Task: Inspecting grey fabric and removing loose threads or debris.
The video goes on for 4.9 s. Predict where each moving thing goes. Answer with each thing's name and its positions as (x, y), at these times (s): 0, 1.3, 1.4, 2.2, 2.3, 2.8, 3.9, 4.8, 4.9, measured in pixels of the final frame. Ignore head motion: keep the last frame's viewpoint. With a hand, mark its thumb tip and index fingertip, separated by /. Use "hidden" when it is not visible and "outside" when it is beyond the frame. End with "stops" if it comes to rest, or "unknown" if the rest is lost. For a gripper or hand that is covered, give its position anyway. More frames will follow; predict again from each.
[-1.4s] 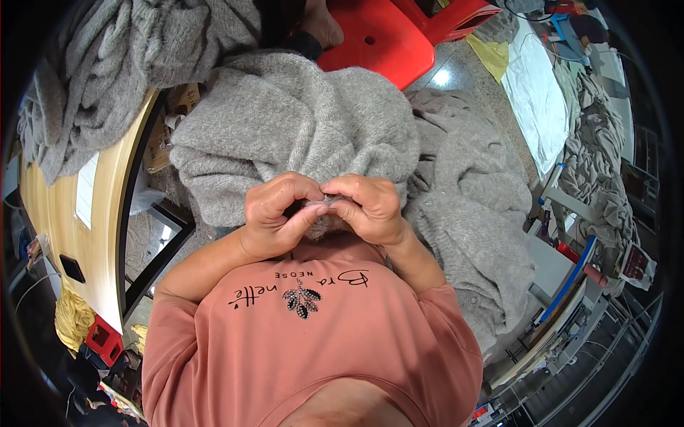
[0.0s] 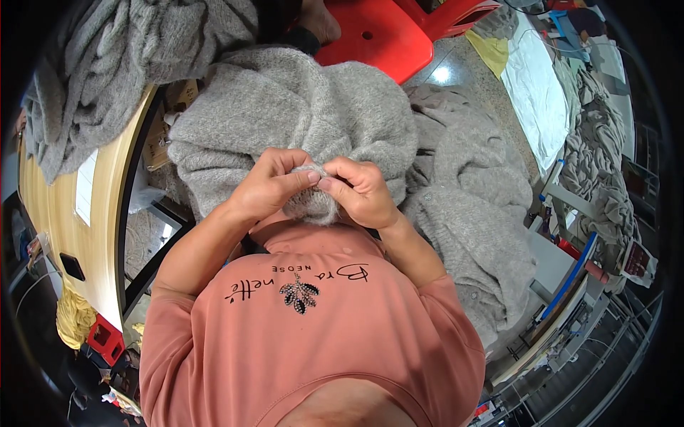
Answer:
left hand: (319, 176)/(314, 183) (302, 201)/(307, 194) (303, 202)/(308, 195) (308, 184)/(317, 176) (308, 185)/(315, 178) (298, 200)/(310, 191) (297, 211)/(308, 207) (307, 210)/(306, 206) (306, 210)/(306, 206)
right hand: (322, 184)/(319, 181) (323, 197)/(327, 191) (323, 197)/(328, 192) (330, 196)/(328, 174) (331, 194)/(326, 180) (327, 201)/(326, 192) (331, 214)/(328, 209) (326, 213)/(332, 205) (326, 213)/(332, 205)

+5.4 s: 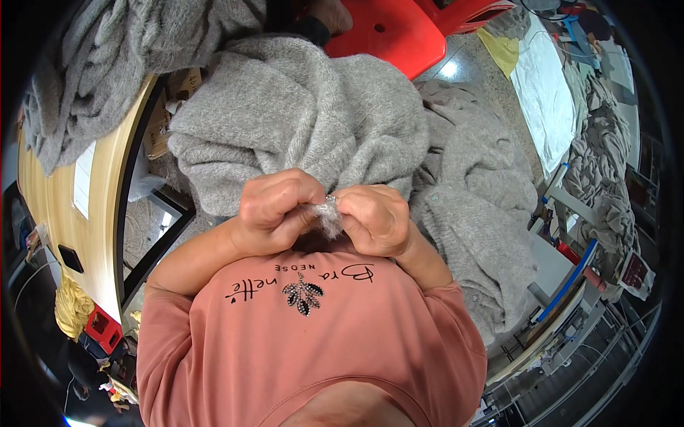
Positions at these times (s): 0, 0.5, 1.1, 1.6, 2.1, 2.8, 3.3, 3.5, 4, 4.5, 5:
grey knit cardigan: (302, 117) (303, 116) (305, 116) (311, 118) (310, 118) (298, 116) (285, 118) (286, 115) (290, 120) (299, 115) (300, 107)
left hand: (306, 205)/(313, 200) (304, 196)/(312, 193) (312, 193)/(316, 189) (305, 179)/(309, 173) (314, 178)/(313, 175) (311, 182)/(313, 184) (316, 179)/(319, 177) (312, 179)/(314, 177) (315, 189)/(315, 194) (278, 150)/(280, 154) (326, 176)/(341, 157)
right hand: (339, 210)/(340, 204) (336, 196)/(332, 179) (332, 191)/(322, 183) (332, 182)/(332, 170) (331, 182)/(328, 175) (324, 189)/(325, 182) (324, 186)/(324, 184) (321, 187)/(318, 184) (322, 199)/(319, 193) (383, 152)/(387, 142) (391, 136)/(397, 131)

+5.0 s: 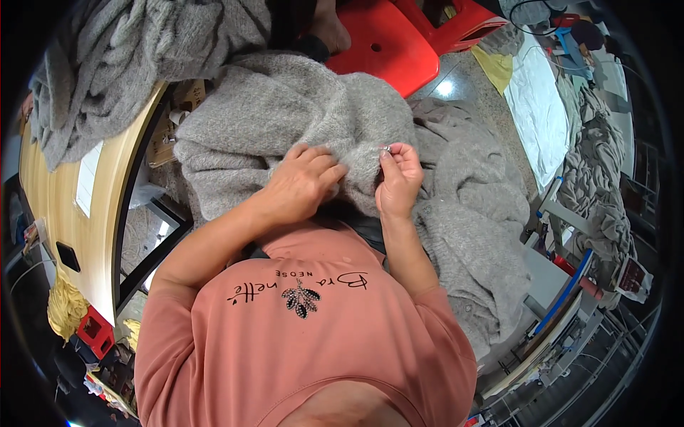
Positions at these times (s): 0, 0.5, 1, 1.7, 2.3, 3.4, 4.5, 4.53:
grey knit cardigan: (298, 125) (293, 133) (289, 127) (297, 130) (319, 134) (292, 128) (315, 131) (310, 130)
left hand: (322, 190)/(336, 172) (314, 196)/(324, 192) (315, 195)/(319, 195) (315, 207)/(319, 209) (286, 190)/(291, 181) (315, 200)/(324, 190) (301, 191)/(299, 180) (300, 191)/(300, 180)
right hand: (383, 153)/(389, 148) (331, 206)/(322, 180) (325, 197)/(322, 198) (327, 205)/(325, 210) (301, 191)/(307, 190) (329, 189)/(325, 194) (314, 189)/(309, 197) (315, 189)/(310, 196)

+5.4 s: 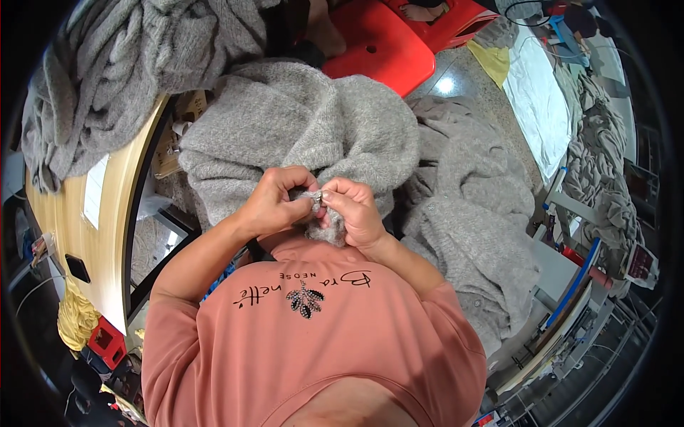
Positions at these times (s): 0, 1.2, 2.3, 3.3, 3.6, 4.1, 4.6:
right hand: (325, 194)/(321, 202) (317, 210)/(323, 204) (326, 201)/(322, 196) (321, 204)/(321, 200) (323, 193)/(325, 188) (327, 201)/(322, 192) (323, 194)/(324, 189)

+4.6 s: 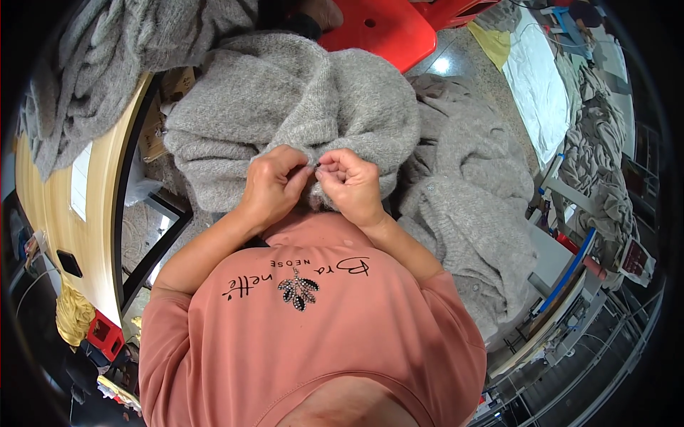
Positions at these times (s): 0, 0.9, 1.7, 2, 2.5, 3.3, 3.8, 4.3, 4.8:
grey knit cardigan: (295, 112) (295, 113) (295, 113) (293, 115) (301, 105) (302, 104) (300, 112) (296, 98) (298, 116)
left hand: (309, 172)/(300, 166) (304, 172)/(300, 171) (307, 176)/(303, 182) (298, 181)/(296, 179) (299, 190)/(299, 185) (307, 174)/(304, 169) (305, 177)/(307, 176) (285, 138)/(285, 138) (286, 233)/(273, 231)
right hand: (318, 173)/(320, 168) (322, 176)/(321, 172) (313, 188)/(319, 179) (317, 186)/(323, 175) (322, 188)/(313, 184) (315, 175)/(317, 182) (313, 172)/(311, 186) (347, 180)/(346, 188) (310, 186)/(296, 165)

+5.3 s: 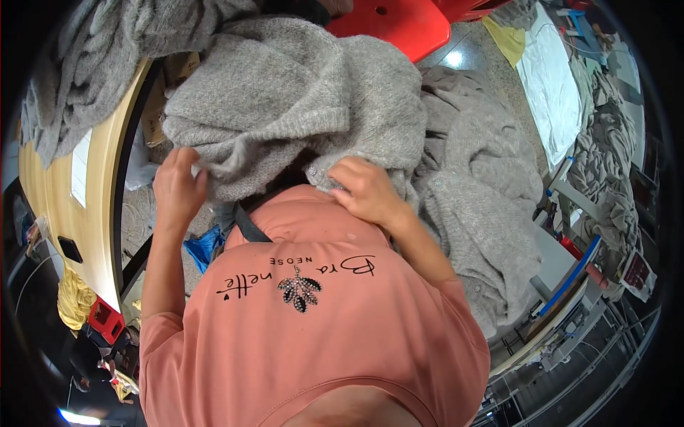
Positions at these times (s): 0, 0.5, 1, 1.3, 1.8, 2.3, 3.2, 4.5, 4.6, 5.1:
grey knit cardigan: (297, 105) (297, 105) (298, 100) (306, 101) (315, 97) (322, 95) (294, 94) (282, 102) stops
left hand: (211, 172)/(200, 169) (239, 149)/(232, 134) (238, 142)/(239, 139) (248, 145)/(238, 149) (250, 144)/(246, 146) (277, 150)/(274, 154) (285, 157)/(295, 146) (259, 163)/(254, 160) (273, 159)/(267, 156) (309, 168)/(310, 165)
right hand: (335, 189)/(333, 173) (326, 165)/(324, 162) (317, 166)/(319, 158) (331, 161)/(331, 150) (343, 147)/(352, 135) (309, 195)/(306, 189) (320, 157)/(310, 146) (390, 169)/(384, 156) (363, 192)/(352, 186) (330, 178)/(320, 174)

